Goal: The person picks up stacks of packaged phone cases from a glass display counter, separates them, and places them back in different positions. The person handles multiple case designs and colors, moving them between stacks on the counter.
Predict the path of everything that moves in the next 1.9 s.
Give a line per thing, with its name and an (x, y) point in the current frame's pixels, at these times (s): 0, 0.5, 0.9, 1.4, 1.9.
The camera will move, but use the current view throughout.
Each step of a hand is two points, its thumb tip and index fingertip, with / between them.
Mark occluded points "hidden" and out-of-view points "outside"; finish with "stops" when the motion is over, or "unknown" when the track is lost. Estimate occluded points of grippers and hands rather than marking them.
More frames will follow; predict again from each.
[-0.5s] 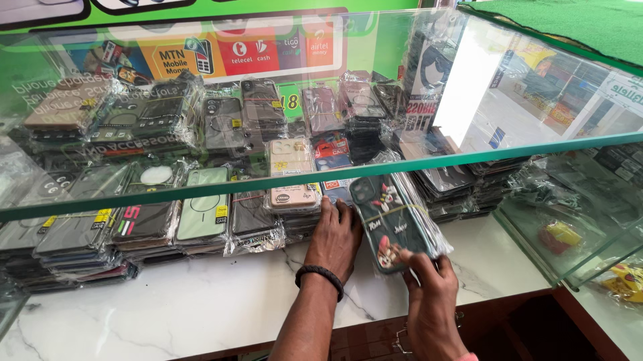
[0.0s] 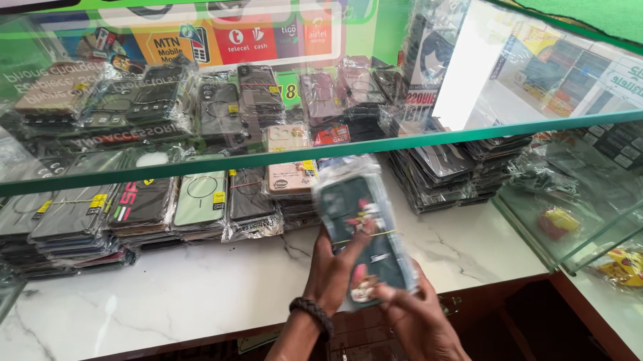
left hand: (369, 226)/(360, 211) (379, 244)/(367, 231) (345, 237)/(347, 236) (369, 269)/(347, 242) (354, 263)/(334, 229)
right hand: (390, 284)/(386, 252) (394, 230)/(366, 239) (382, 236)/(367, 237) (376, 246)/(369, 235) (368, 244)/(364, 240)

